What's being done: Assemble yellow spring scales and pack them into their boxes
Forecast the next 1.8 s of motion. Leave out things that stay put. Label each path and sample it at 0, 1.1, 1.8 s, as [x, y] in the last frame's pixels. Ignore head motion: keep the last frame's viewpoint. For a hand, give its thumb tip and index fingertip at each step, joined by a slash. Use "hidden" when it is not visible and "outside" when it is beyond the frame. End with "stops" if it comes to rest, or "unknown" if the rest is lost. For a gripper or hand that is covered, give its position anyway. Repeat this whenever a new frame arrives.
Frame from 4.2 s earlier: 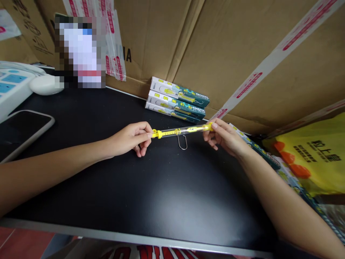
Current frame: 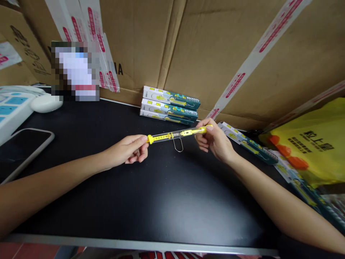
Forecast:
yellow spring scale: [175, 135] [180, 130] [174, 134]
left hand: [149, 137]/[143, 150] [150, 138]/[144, 151] [152, 139]/[149, 145]
right hand: [205, 125]/[200, 129] [213, 122]/[207, 116] [206, 127]/[198, 125]

